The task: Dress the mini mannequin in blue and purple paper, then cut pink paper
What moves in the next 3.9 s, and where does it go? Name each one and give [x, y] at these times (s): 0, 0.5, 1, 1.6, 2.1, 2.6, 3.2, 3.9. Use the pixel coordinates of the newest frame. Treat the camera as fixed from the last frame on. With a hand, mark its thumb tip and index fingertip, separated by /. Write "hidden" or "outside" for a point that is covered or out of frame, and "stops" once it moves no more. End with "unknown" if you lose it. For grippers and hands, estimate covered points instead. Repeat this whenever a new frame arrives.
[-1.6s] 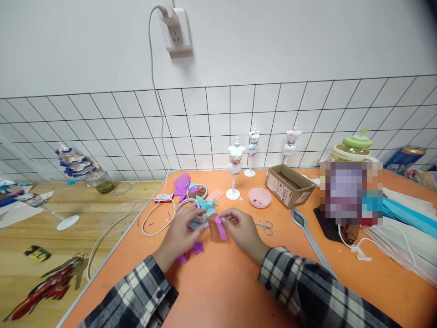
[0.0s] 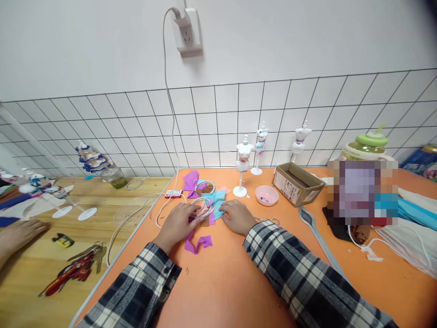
light blue paper sheet: [216, 202] [218, 208] [229, 227] [239, 238] [248, 240] [248, 244] [245, 240] [246, 237]
long purple paper strip: [195, 244] [195, 244] [201, 245] [188, 238] [181, 235] stops
left hand: [202, 218]/[201, 211] [200, 218]/[204, 221] [205, 230]/[209, 219] [215, 249]/[214, 218] [227, 254]/[228, 259] [233, 269]/[231, 260] [220, 256]/[215, 256] [258, 320]/[257, 256]
right hand: [223, 216]/[219, 211] [232, 221]/[226, 221] [246, 247]/[234, 240] [247, 275]/[239, 245] [263, 276]/[255, 255] [276, 254]/[262, 253] [267, 246]/[272, 253] [268, 246]/[273, 252]

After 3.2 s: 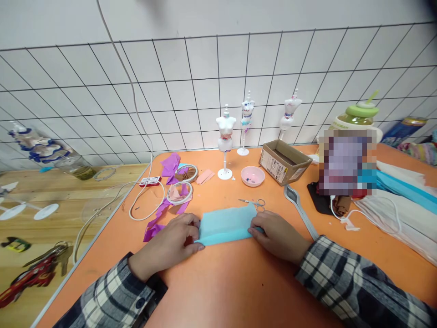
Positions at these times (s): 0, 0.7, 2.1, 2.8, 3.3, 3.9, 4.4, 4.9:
light blue paper sheet: [227, 225] [228, 222] [226, 219] [231, 222] [232, 222] [231, 226] [232, 228] [233, 237]
left hand: [201, 245]/[195, 245] [239, 306]/[240, 241] [219, 261]/[214, 223] [210, 237]/[212, 240] [204, 231]/[211, 233] [204, 225]/[209, 221] [217, 250]/[218, 230] [220, 245]/[217, 240]
right hand: [250, 229]/[255, 235] [251, 228]/[257, 234] [246, 255]/[236, 226] [248, 243]/[245, 237] [249, 245]/[249, 237] [254, 229]/[257, 236] [253, 234]/[258, 238] [254, 235]/[256, 239]

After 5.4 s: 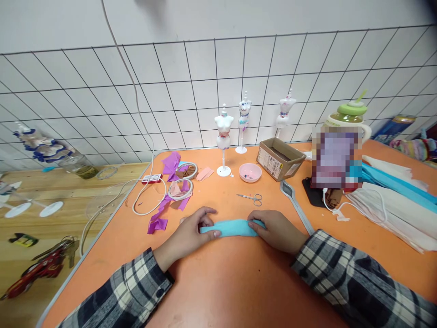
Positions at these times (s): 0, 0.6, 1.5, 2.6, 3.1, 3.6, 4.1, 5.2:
light blue paper sheet: [231, 228] [231, 225] [231, 229] [227, 225] [228, 224] [227, 223] [230, 222] [221, 229]
left hand: [220, 230]/[217, 218] [220, 226]/[206, 197] [220, 231]/[224, 211] [240, 278]/[236, 229] [239, 277]/[234, 229] [234, 273]/[233, 229] [228, 247]/[227, 220] [216, 232]/[217, 234]
right hand: [251, 224]/[249, 227] [251, 221]/[251, 224] [250, 224]/[249, 227] [242, 243]/[235, 221] [296, 191]/[302, 180] [305, 206]/[304, 200] [287, 219]/[279, 210] [238, 226]/[237, 235]

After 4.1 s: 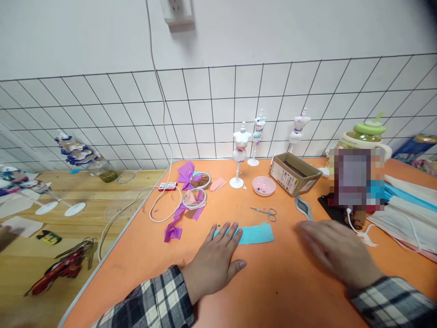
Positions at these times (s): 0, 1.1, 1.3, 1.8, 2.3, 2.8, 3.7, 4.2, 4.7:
light blue paper sheet: [246, 235] [238, 243] [237, 240] [227, 232] [214, 235] [211, 241] [227, 253] [219, 175] [229, 179]
white mini mannequin: [240, 153] [240, 153] [240, 153] [240, 153] [238, 154] [232, 161] [236, 160] stops
left hand: [244, 262]/[242, 233] [233, 245]/[233, 247] [230, 237]/[231, 240] [211, 219]/[211, 226] [200, 218]/[200, 223] [201, 221]/[200, 227] [210, 221]/[210, 226] [215, 138]/[213, 144] [222, 147]/[218, 150]
right hand: [306, 237]/[296, 226] [255, 241]/[254, 250] [255, 239]/[257, 252] [258, 222]/[249, 213] [228, 178]/[233, 174] [223, 184]/[224, 186] [218, 224]/[217, 219] [222, 173]/[221, 185] [229, 169]/[237, 183]

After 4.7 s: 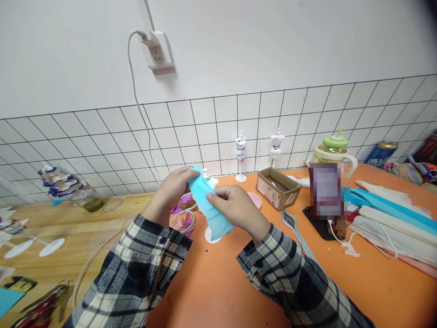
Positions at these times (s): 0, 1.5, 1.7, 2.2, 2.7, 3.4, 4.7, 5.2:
light blue paper sheet: [210, 205] [210, 200] [211, 194] [213, 194] [208, 197] [208, 197] [206, 218] [214, 227]
white mini mannequin: [210, 196] [210, 196] [210, 196] [211, 201] [211, 202] [210, 203] [206, 221] [213, 232]
left hand: [202, 174]/[199, 177] [206, 188]/[204, 177] [206, 185]/[204, 175] [206, 188]/[207, 182] [203, 186]/[207, 183] [199, 194]/[207, 192] [205, 194]/[210, 204] [215, 199]/[223, 212]
right hand: [208, 196]/[217, 209] [220, 206]/[220, 210] [228, 197]/[223, 200] [228, 195]/[227, 202] [220, 212]/[216, 183] [224, 192]/[218, 193] [214, 207]/[218, 211] [219, 222]/[207, 197]

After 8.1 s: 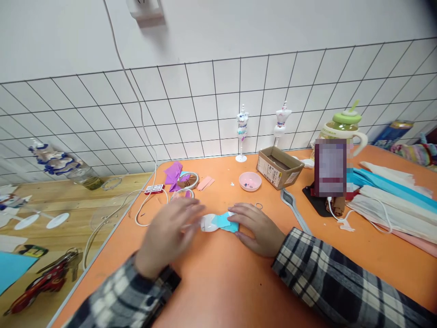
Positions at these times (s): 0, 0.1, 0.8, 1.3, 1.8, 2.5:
white tape roll: [183, 196] [183, 196] [171, 189] [174, 196] [164, 197] [184, 206]
long purple paper strip: [163, 220] [163, 220] [168, 214] [174, 219] [175, 222] hidden
small pink paper piece: [176, 200] [176, 200] [181, 190] [177, 206] [187, 210] hidden
left hand: [194, 218]/[199, 206] [163, 203]/[168, 197] [174, 196]/[175, 197] [177, 204]/[180, 196] [169, 202]/[175, 187] [163, 204]/[164, 197]
right hand: [239, 232]/[229, 220] [243, 231]/[234, 221] [246, 227]/[234, 221] [245, 228]/[233, 223] [246, 229]/[233, 223] [240, 240]/[239, 211]

